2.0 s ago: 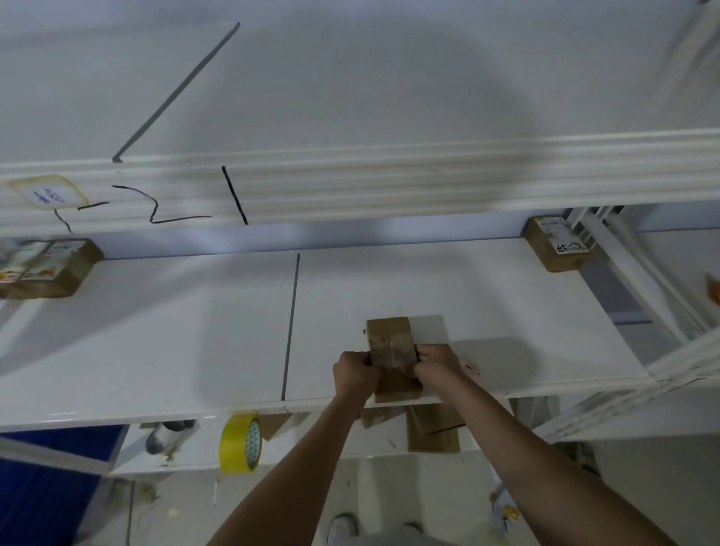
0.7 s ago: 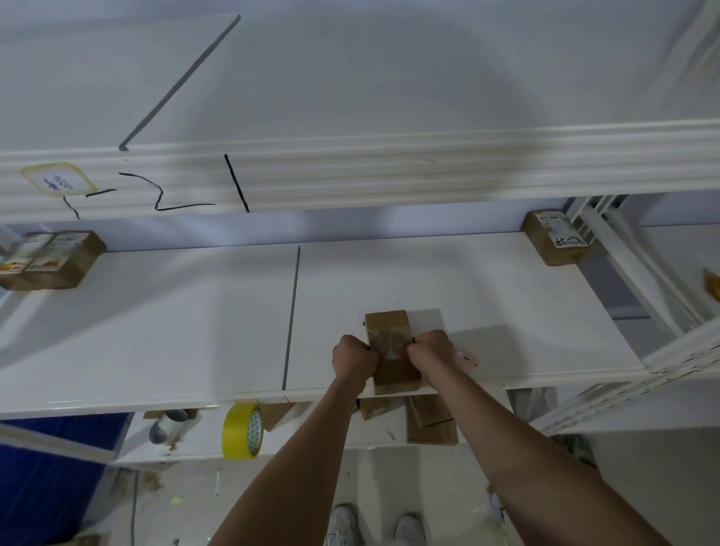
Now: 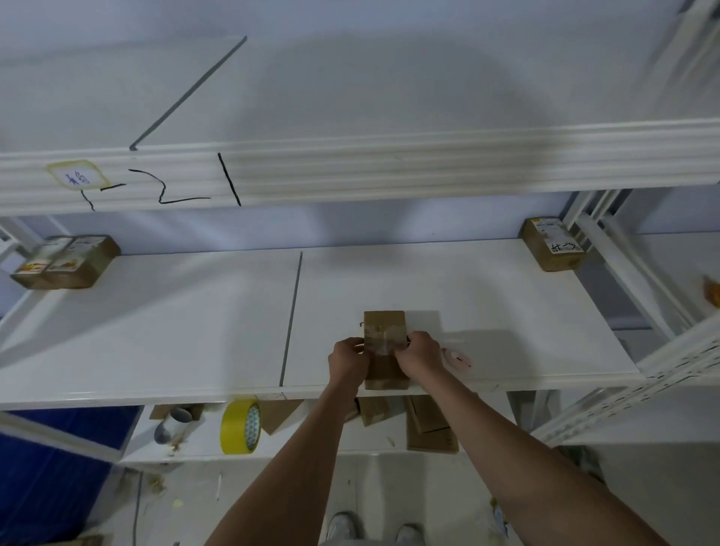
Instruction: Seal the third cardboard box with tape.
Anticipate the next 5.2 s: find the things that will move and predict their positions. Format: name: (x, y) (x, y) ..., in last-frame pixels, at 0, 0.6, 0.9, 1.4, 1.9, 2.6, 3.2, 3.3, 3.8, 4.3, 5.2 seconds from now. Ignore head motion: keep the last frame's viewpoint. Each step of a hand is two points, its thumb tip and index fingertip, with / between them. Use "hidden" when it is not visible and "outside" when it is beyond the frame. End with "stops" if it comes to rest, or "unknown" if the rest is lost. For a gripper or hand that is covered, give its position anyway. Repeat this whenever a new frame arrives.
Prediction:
yellow tape roll: (240, 426) (240, 426) (240, 426) (252, 424) (248, 428) (257, 422) (259, 410) (259, 413) (263, 409) (266, 405) (255, 388)
small pink box cutter: (457, 359) (452, 357) (447, 354) (445, 357) stops
left hand: (364, 350)/(365, 339) (281, 369)/(282, 368) (248, 385)/(248, 387) (236, 403)/(222, 404) (224, 404)/(230, 402) (224, 398)/(219, 408) (225, 389)/(222, 394) (225, 390)/(222, 395) (229, 383)/(227, 392) (229, 380)/(230, 388) (251, 350)/(255, 358)
right hand: (395, 346)/(399, 352) (452, 354)/(465, 350) (448, 356)/(458, 356) (433, 356)/(446, 356) (327, 334)/(324, 323) (252, 397)/(263, 400) (260, 378)/(257, 387) (263, 376)/(258, 382) (273, 379)/(272, 383) (271, 381)/(276, 374) (282, 310)/(261, 362)

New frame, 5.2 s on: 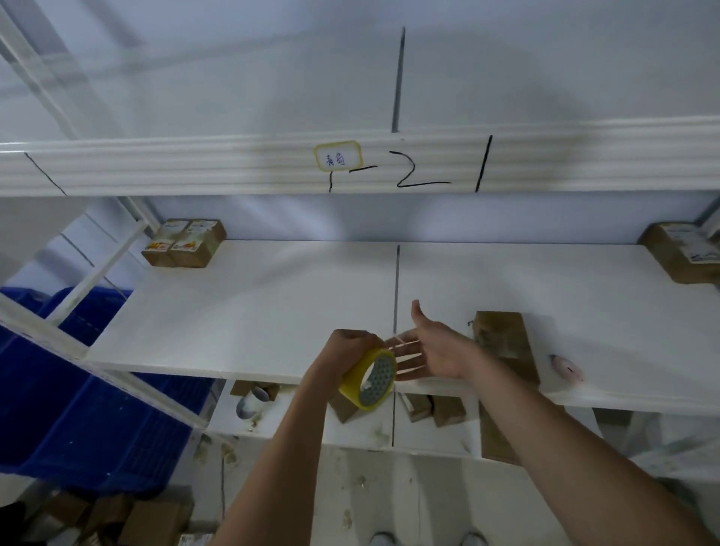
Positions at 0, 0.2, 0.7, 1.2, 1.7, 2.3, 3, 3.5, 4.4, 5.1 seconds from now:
yellow tape roll: (368, 377) (396, 376) (471, 357) (486, 353) (475, 333) (445, 348) (448, 353) stops
left hand: (380, 340)/(383, 348) (411, 342)/(417, 350) (486, 335)/(475, 349) (500, 337)/(480, 343) (481, 313)/(463, 324) (479, 330)/(448, 329) (483, 339)/(452, 330) (480, 339)/(452, 331) (479, 340)/(452, 330) (474, 343)/(448, 326)
right hand: (410, 303)/(386, 352) (427, 337)/(426, 345) (508, 326)/(511, 328) (532, 335)/(540, 339) (546, 321)/(550, 324) (531, 331)/(538, 341) (531, 343)/(540, 351) (529, 352)/(532, 357) (533, 332)/(532, 333) (478, 345)/(503, 345)

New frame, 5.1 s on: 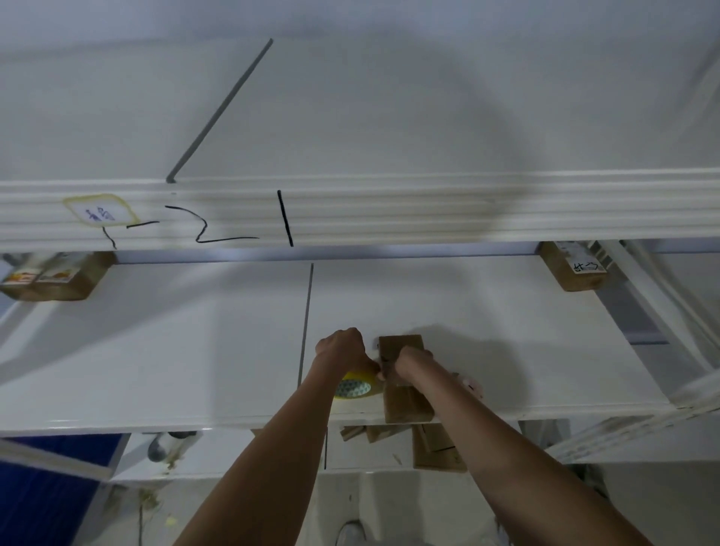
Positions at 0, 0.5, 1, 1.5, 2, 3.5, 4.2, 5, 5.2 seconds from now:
small brown cardboard box: (405, 378) (405, 378) (404, 378) (411, 375) (407, 361) (425, 311) (415, 308) (418, 305) (415, 301)
yellow tape roll: (357, 382) (353, 379) (351, 379) (327, 385) (343, 373) (343, 321) (356, 314) (358, 310) (340, 309)
left hand: (378, 369)/(355, 352) (370, 362)/(353, 365) (370, 365)/(350, 365) (366, 371)/(333, 361) (385, 357)/(347, 354) (379, 302)/(347, 309) (395, 301)/(357, 303) (376, 291)/(344, 297) (371, 293)/(339, 296)
right hand: (382, 371)/(409, 367) (385, 378)/(403, 373) (381, 375)/(402, 371) (388, 369)/(411, 366) (407, 354)/(407, 362) (414, 306)/(406, 305) (413, 290)/(395, 304) (413, 306)/(413, 301) (413, 302)/(411, 296)

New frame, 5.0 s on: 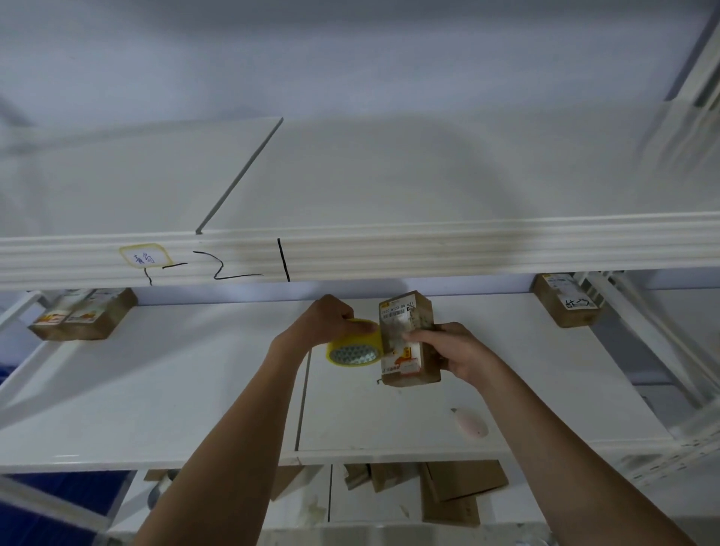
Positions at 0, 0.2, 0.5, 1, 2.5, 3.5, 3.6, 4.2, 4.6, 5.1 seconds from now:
small brown cardboard box: (409, 339) (406, 335) (405, 333) (407, 325) stops
yellow tape roll: (354, 343) (338, 343) (341, 346) (348, 330) (340, 343) (345, 340) (341, 339) (352, 337) (352, 338) (359, 335)
left hand: (371, 326)/(341, 331) (367, 328)/(337, 331) (373, 328)/(343, 333) (381, 316)/(345, 316) (375, 321)/(343, 327) (361, 322)/(335, 329) (362, 322)/(333, 327) (382, 320)/(351, 324) (387, 318)/(357, 320) (381, 327)/(352, 330)
right hand: (405, 339)/(406, 336) (404, 336)/(404, 330) (407, 335)/(405, 329) (399, 313)/(393, 312) (406, 309)/(394, 318) (398, 324)/(396, 326) (399, 324)/(397, 324) (407, 322)/(399, 322) (395, 310)/(392, 315) (400, 325)/(403, 320)

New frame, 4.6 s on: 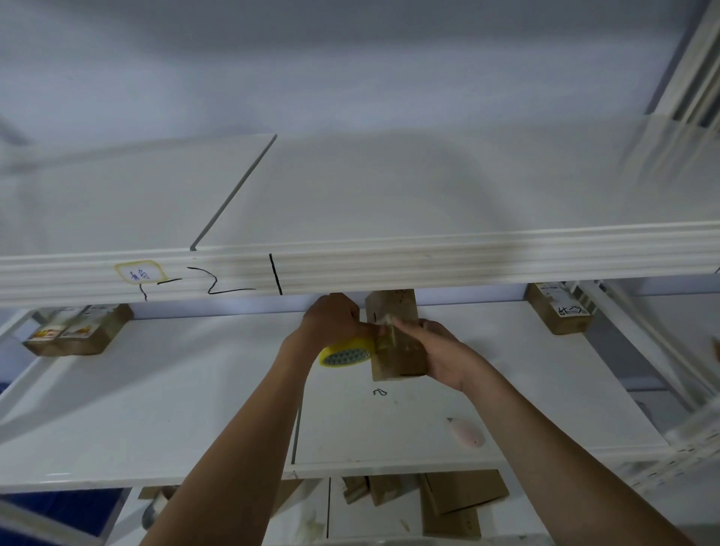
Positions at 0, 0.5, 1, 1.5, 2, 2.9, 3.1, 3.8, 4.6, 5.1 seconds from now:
yellow tape roll: (347, 349) (353, 346) (328, 349) (337, 343) (342, 341) (342, 348) (346, 351) (337, 353) (350, 350) (335, 349)
left hand: (381, 328)/(351, 331) (375, 337)/(346, 341) (362, 336)/(329, 335) (363, 321)/(344, 332) (371, 321)/(349, 332) (370, 330)/(347, 342) (359, 331)/(349, 337) (366, 330)/(343, 336) (364, 335)/(345, 342) (369, 335)/(342, 338)
right hand: (388, 321)/(386, 325) (394, 335)/(397, 330) (391, 335)/(394, 327) (400, 329)/(398, 323) (405, 321)/(391, 322) (362, 336)/(387, 324) (373, 337)/(391, 327) (383, 331)/(392, 320) (391, 339)/(392, 337) (400, 339)/(396, 332)

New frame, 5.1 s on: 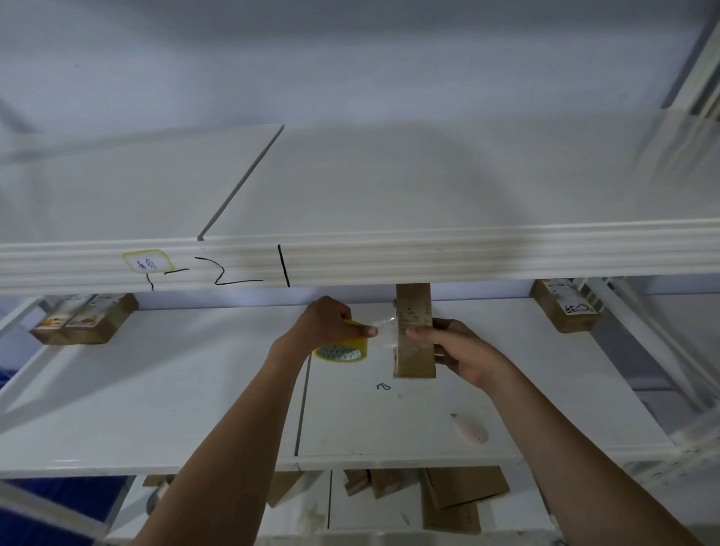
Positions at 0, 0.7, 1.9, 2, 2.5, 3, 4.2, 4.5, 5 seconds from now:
small brown cardboard box: (415, 331) (395, 329) (391, 330) (391, 327) (388, 329) (399, 328) (386, 329) (402, 329) (393, 332)
yellow tape roll: (340, 343) (339, 343) (324, 342) (330, 340) (339, 338) (348, 339) (338, 340) (352, 342) (319, 354)
left hand: (375, 330)/(347, 333) (380, 324)/(349, 329) (357, 327)/(334, 330) (361, 321)/(338, 327) (374, 328)/(344, 329) (360, 321)/(341, 331) (376, 326)/(347, 328) (365, 324)/(345, 333) (354, 333)/(328, 340)
right hand: (406, 334)/(401, 327) (382, 319)/(380, 317) (400, 328)/(393, 317) (398, 322)/(392, 313) (375, 320)/(384, 324) (385, 332)/(400, 319) (369, 321)/(376, 321) (395, 331)/(397, 324) (398, 338)/(394, 329)

